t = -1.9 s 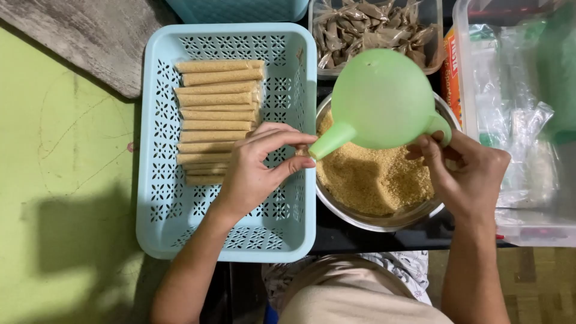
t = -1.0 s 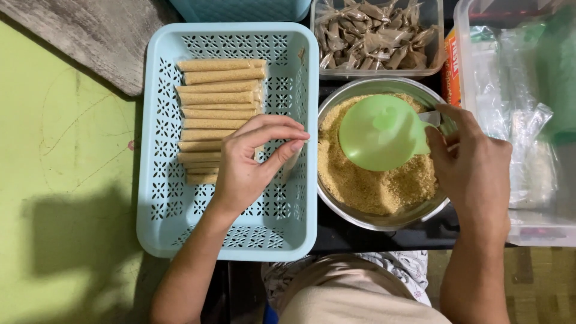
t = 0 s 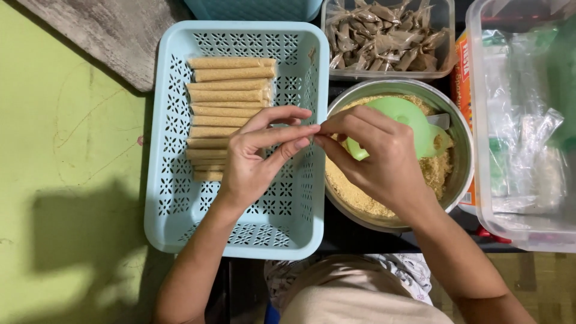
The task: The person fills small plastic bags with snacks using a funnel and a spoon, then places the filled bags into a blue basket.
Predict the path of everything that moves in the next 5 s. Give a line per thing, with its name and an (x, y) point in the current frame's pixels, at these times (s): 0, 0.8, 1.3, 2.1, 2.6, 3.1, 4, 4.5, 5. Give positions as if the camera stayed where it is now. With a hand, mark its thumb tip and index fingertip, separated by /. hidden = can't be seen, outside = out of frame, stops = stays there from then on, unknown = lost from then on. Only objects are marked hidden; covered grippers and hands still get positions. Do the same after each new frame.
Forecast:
slim plastic bag of yellow crumbs: (304, 151) (317, 124) (301, 120) (301, 131) (295, 130) (299, 137) (311, 139) (303, 145) (301, 134)
left hand: (307, 143)/(313, 129) (304, 159)/(308, 152) (308, 158)/(298, 157) (306, 149)/(304, 126) (259, 146)/(241, 69) (259, 142)/(255, 75) (265, 142)/(273, 82) (284, 123)/(294, 114) (255, 120)/(259, 105)
right hand: (316, 137)/(320, 132) (331, 88)/(342, 95) (311, 84)/(317, 88) (316, 136)/(300, 111) (305, 146)/(287, 126) (306, 152)/(290, 125) (324, 155)/(319, 113) (324, 180)/(325, 124) (310, 150)/(293, 114)

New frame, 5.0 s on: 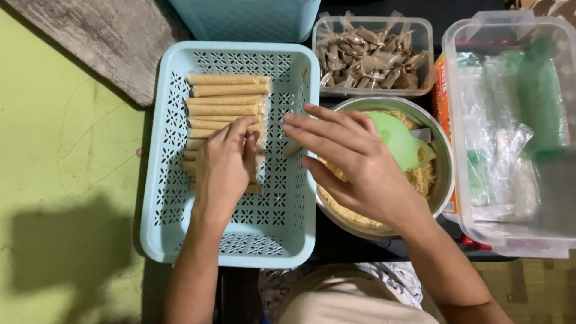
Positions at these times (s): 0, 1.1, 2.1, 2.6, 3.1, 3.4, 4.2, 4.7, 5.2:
slim plastic bag of yellow crumbs: (293, 148) (291, 138) (286, 149) (287, 156) (298, 146) (275, 150) (280, 133) (293, 132) (273, 150)
left hand: (250, 134)/(255, 120) (292, 155)/(293, 140) (302, 167)/(259, 95) (302, 172)/(262, 96) (305, 179)/(265, 96) (290, 163)/(267, 100) (298, 173)/(263, 97) (304, 177)/(265, 97) (291, 168)/(267, 98)
right hand: (302, 162)/(286, 129) (305, 156)/(284, 131) (291, 165)/(276, 146) (293, 165)/(277, 148) (318, 155)/(299, 137) (290, 181)/(272, 157) (296, 167)/(279, 134) (307, 168)/(288, 136) (292, 175)/(277, 151)

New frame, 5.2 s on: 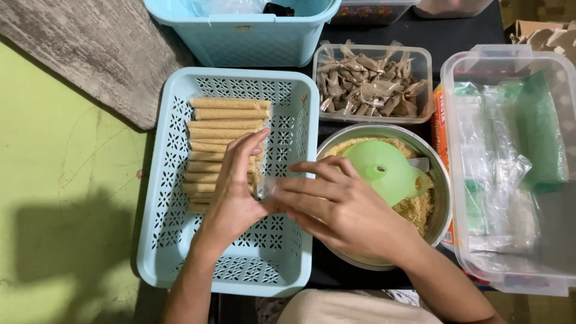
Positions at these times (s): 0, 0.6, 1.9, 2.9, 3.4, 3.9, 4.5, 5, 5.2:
slim plastic bag of yellow crumbs: (268, 190) (291, 179) (276, 175) (273, 171) (282, 177) (265, 176) (272, 174) (272, 181) (289, 183)
left hand: (287, 200)/(263, 133) (297, 215)/(260, 133) (296, 213)/(268, 137) (297, 208)/(272, 141) (281, 188)/(276, 170) (270, 180)/(260, 165) (275, 183)/(262, 165) (278, 186)/(267, 168) (285, 189)/(280, 174)
right hand: (287, 215)/(272, 191) (308, 204)/(297, 177) (289, 209)/(272, 182) (295, 196)/(272, 174) (309, 172)/(299, 135) (287, 191)/(270, 162) (286, 206)/(274, 169) (299, 193)/(292, 157) (291, 193)/(291, 148)

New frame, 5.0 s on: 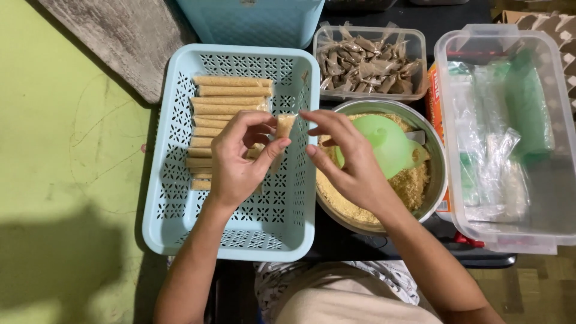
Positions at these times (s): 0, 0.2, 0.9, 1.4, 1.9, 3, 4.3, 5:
slim plastic bag of yellow crumbs: (282, 135) (298, 135) (301, 127) (306, 123) (308, 124) (228, 119) (244, 119) (333, 170)
left hand: (288, 140)/(277, 121) (294, 145)/(290, 128) (299, 154)/(297, 127) (295, 149)/(297, 128) (294, 153)/(295, 126) (196, 133)/(201, 123) (237, 131)/(230, 104) (341, 179)/(346, 168)
right hand: (308, 147)/(300, 114) (301, 142)/(303, 97) (310, 118)/(309, 100) (316, 115)/(311, 92) (323, 104)/(322, 89) (259, 126)/(258, 117) (263, 123)/(267, 116) (359, 176)/(357, 165)

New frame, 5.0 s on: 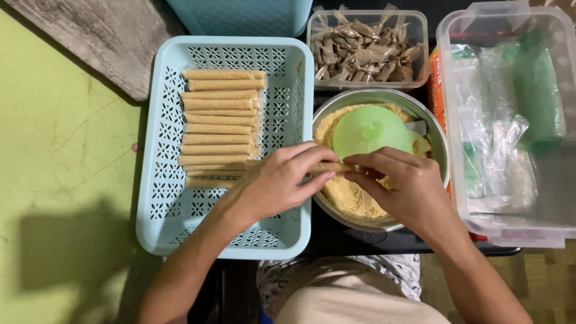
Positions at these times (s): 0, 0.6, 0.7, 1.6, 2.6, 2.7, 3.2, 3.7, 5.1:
slim plastic bag of yellow crumbs: (324, 168) (274, 110) (274, 109) (265, 125) (286, 117) (284, 113) (309, 138) (285, 125) (280, 119)
left hand: (333, 178)/(338, 166) (348, 153)/(349, 146) (343, 163)/(357, 141) (336, 159)/(340, 149) (329, 159)/(335, 157) (340, 154)/(340, 152) (320, 151)/(324, 134) (291, 135)/(292, 116) (289, 169)/(270, 91)
right hand: (352, 174)/(349, 163) (366, 171)/(364, 150) (361, 176)/(364, 153) (366, 170)/(364, 159) (352, 185)/(350, 157) (353, 186)/(350, 161) (381, 136)/(379, 131) (282, 134)/(271, 109) (289, 126)/(271, 109)

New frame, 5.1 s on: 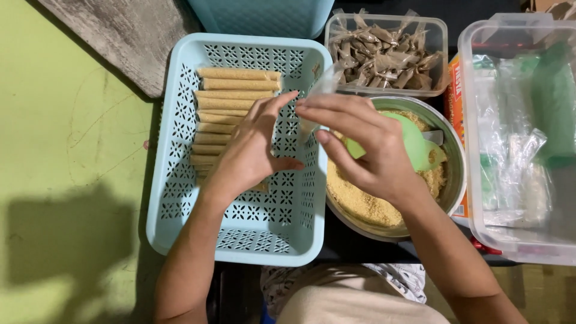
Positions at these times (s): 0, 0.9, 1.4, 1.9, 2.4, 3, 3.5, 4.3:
slim plastic bag of yellow crumbs: (309, 124) (302, 128) (299, 120) (306, 146) (311, 124) (294, 143) (306, 116) (281, 106)
left hand: (308, 173)/(292, 93) (304, 164)/(293, 94) (313, 164)/(292, 94) (309, 162)/(297, 94) (310, 166)/(294, 97) (305, 165)/(301, 103) (308, 129)/(307, 108) (284, 109)/(274, 78)
right hand: (318, 132)/(300, 113) (308, 146)/(300, 118) (318, 150)/(312, 121) (316, 150)/(300, 133) (328, 150)/(320, 122) (322, 152)/(294, 138) (368, 96)/(355, 60) (296, 144)/(287, 132)

